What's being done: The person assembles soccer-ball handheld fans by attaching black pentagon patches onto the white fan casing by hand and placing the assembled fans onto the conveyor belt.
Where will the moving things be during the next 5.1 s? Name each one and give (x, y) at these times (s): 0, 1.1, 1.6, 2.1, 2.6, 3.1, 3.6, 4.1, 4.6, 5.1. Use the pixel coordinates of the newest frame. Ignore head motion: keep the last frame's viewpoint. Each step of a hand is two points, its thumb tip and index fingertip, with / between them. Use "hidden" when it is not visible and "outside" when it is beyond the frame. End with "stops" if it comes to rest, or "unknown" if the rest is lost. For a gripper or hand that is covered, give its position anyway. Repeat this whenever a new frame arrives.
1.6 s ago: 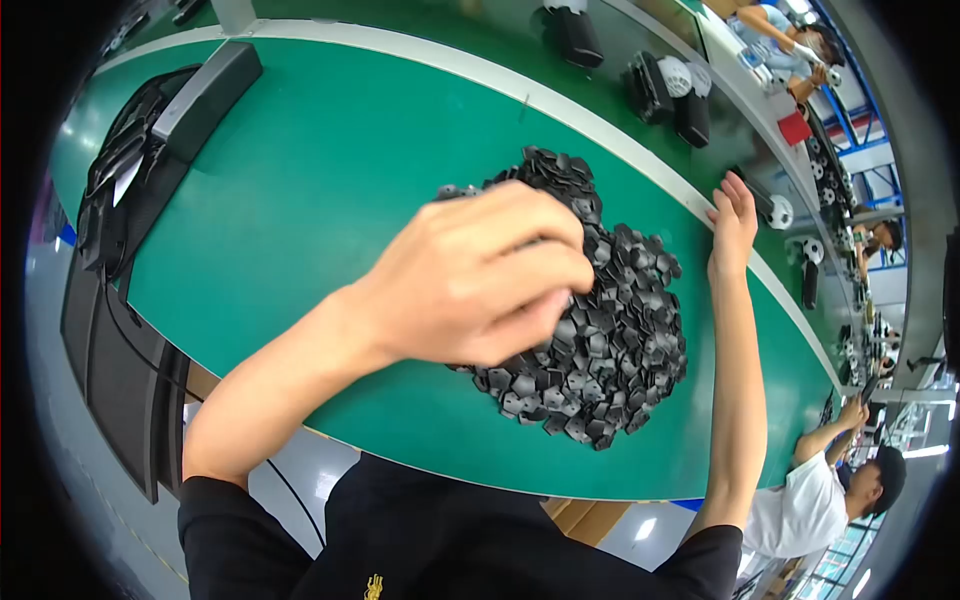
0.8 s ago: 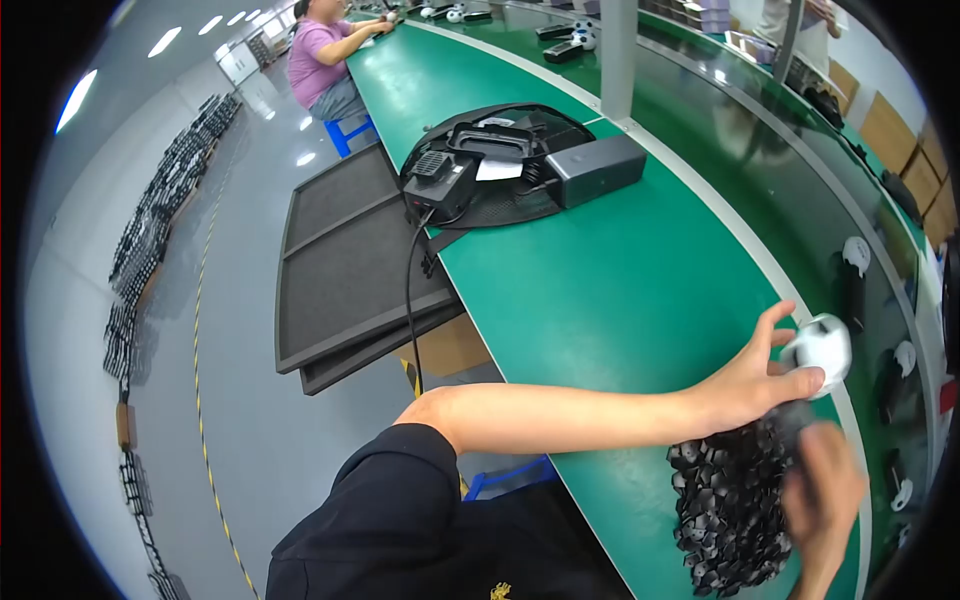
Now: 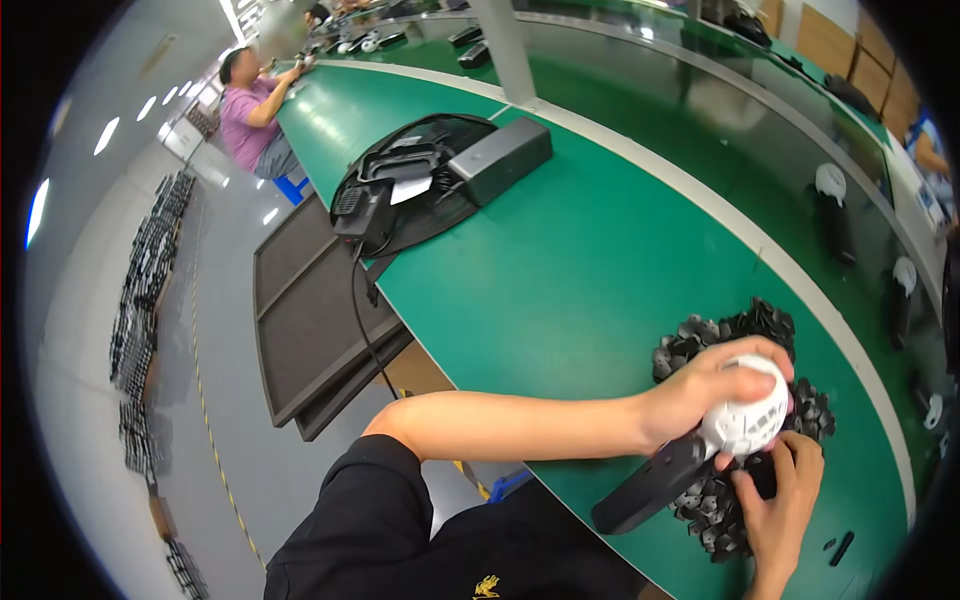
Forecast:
soccer-ball handheld fan: (705, 442) (766, 458) (787, 466) (777, 466) (770, 482) (768, 487) (728, 469) (733, 469) (743, 468) (758, 475)
black pentagon patch: hidden (751, 473) (749, 462) (745, 461) (745, 488) (733, 481) hidden hidden hidden hidden
black pentagon patch: hidden hidden hidden (806, 461) (758, 456) (750, 462) (758, 435) (750, 422) stops
black pentagon patch: hidden hidden hidden hidden hidden hidden hidden (751, 525) (768, 426) (762, 437)
left hand: (766, 370)/(785, 366) (775, 481)/(769, 393) (742, 501)/(772, 394) (757, 477)/(768, 391) (787, 462)/(771, 432) (774, 444)/(764, 434) (763, 426)/(777, 410) (768, 402)/(781, 410) (757, 392)/(778, 402) (743, 421)/(758, 427)
right hand: (762, 476)/(781, 442) (746, 483)/(766, 466) (746, 476)/(763, 466) (809, 468)/(816, 461) (762, 469)/(777, 464) (748, 486)/(770, 473) (707, 570)/(721, 561) (757, 531)/(764, 520) (774, 441)/(776, 435) (775, 455)/(779, 443)

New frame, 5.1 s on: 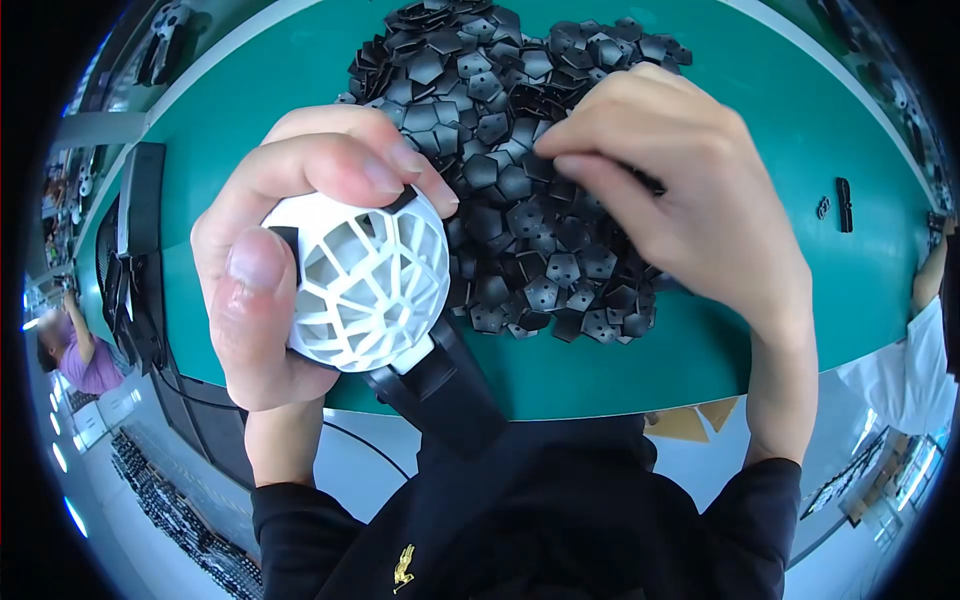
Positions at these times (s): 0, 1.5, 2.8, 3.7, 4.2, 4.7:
soccer-ball handheld fan: (390, 330) (373, 357) outside stops
soccer-ball handheld fan: hidden hidden outside (826, 18) outside (240, 144)
black pentagon patch: (399, 199) (366, 175) hidden hidden hidden hidden
black pentagon patch: (543, 162) (428, 299) hidden hidden hidden hidden
left hand: (221, 280)/(375, 191) (238, 173)/(317, 160) (392, 255)/(387, 235) (363, 281)/(352, 263) (439, 334)/(437, 320) (82, 233)/(175, 71)
right hand: (590, 162)/(573, 140) (420, 327)/(501, 267) (819, 25)/(847, 30) (842, 49)/(857, 63) (814, 34)/(826, 35) (461, 75)/(437, 40)

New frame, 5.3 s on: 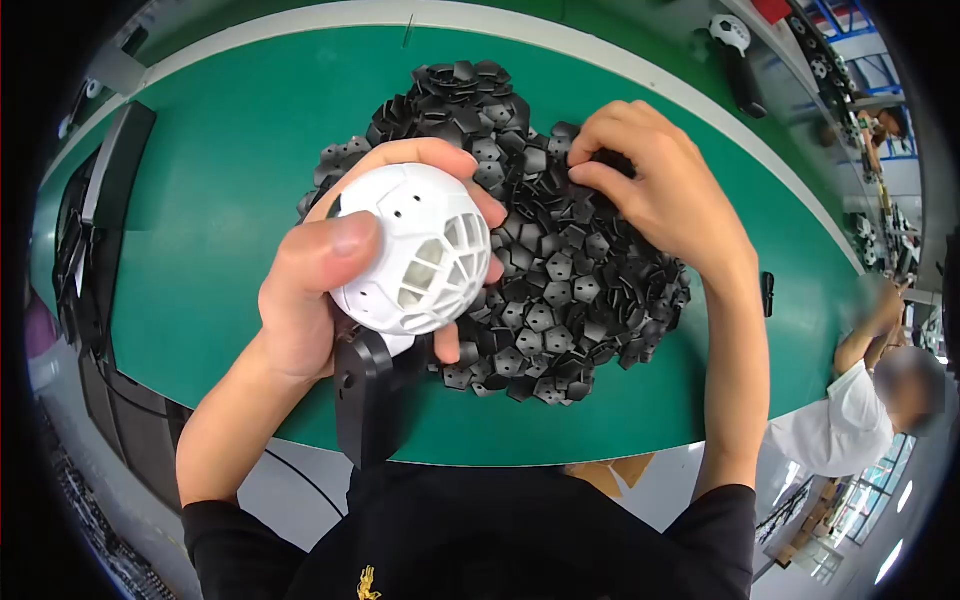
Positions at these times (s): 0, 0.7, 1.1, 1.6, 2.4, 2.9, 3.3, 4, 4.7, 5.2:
soccer-ball handheld fan: (393, 300) (395, 351) (383, 319) (377, 322) (378, 355) (355, 329) (354, 327) (357, 335) (362, 345) (356, 361)
black pentagon patch: (574, 168) (412, 263) (358, 224) (346, 227) (322, 287) (279, 228) hidden hidden hidden hidden
black pentagon patch: hidden hidden (563, 148) (476, 201) (419, 258) (383, 201) (380, 177) (382, 183) (394, 194) (407, 211)
black pentagon patch: hidden hidden hidden hidden hidden (523, 158) (444, 244) (441, 272) (449, 253) (433, 332)
left hand: (359, 196)/(469, 165) (352, 186)/(465, 205) (340, 175)/(430, 185) (321, 150)/(446, 145) (260, 271)/(399, 238) (252, 189)/(382, 184) (275, 158)/(357, 165) (255, 171)/(379, 158) (266, 176)/(388, 161) (290, 174)/(402, 174)
right hand: (592, 163)/(586, 145) (514, 249)/(479, 213) (593, 141)/(593, 129) (506, 186)/(494, 167) (573, 126)/(567, 114) (542, 158)/(533, 144) (422, 275)/(438, 214) (453, 279)/(464, 228) (447, 273)/(458, 228) (437, 333)/(461, 260)

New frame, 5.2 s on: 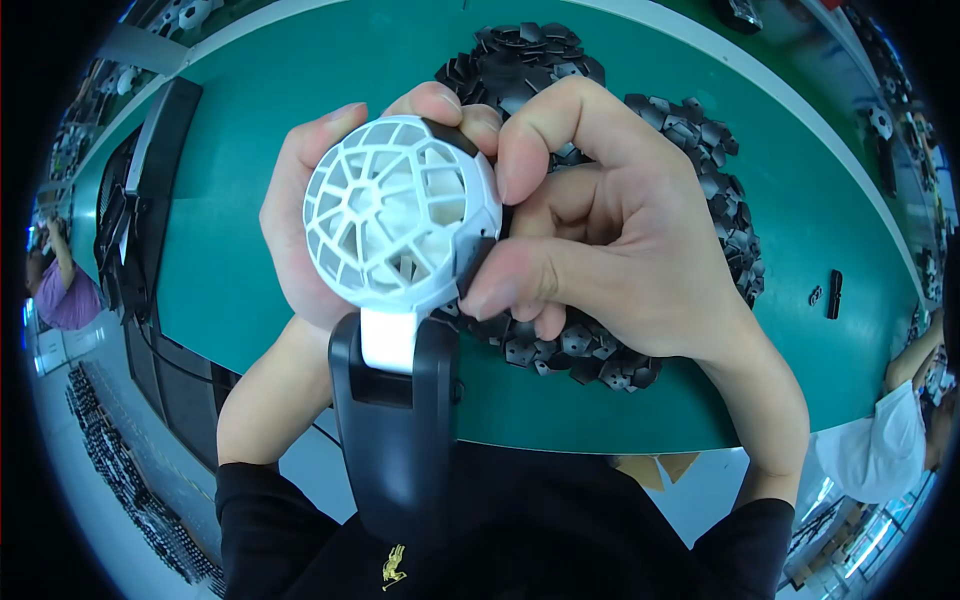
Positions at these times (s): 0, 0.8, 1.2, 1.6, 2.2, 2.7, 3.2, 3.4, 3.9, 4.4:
soccer-ball handheld fan: (394, 307) (392, 283) (426, 266) (449, 256) (460, 267) (386, 170) outside stops
soccer-ball handheld fan: hidden hidden (791, 33) (791, 33) (791, 33) (791, 33) (791, 33) (813, 24) hidden (355, 228)
black pentagon patch: (475, 264) (428, 173) (406, 130) (461, 116) (493, 127) hidden hidden hidden hidden hidden
black pentagon patch: hidden hidden (652, 114) (524, 188) (500, 202) hidden hidden hidden hidden hidden
left hand: (329, 104)/(444, 93) (282, 121)/(423, 106) (335, 104)/(463, 80) (394, 96)/(471, 89) (553, 260)/(502, 101) (334, 63)/(343, 16) (374, 129)/(389, 36) (392, 149)/(412, 88) (505, 206)/(547, 167) (153, 289)/outside
right hand: (479, 266)/(510, 186) (647, 95)/(657, 47) (667, 110)/(672, 91) (537, 194)/(555, 177) (540, 192)/(566, 213) (484, 288)/(507, 106) (764, 26)/(801, 16) (820, 83)/(847, 97) (863, 113)/(809, 89) (572, 209)/(571, 137)

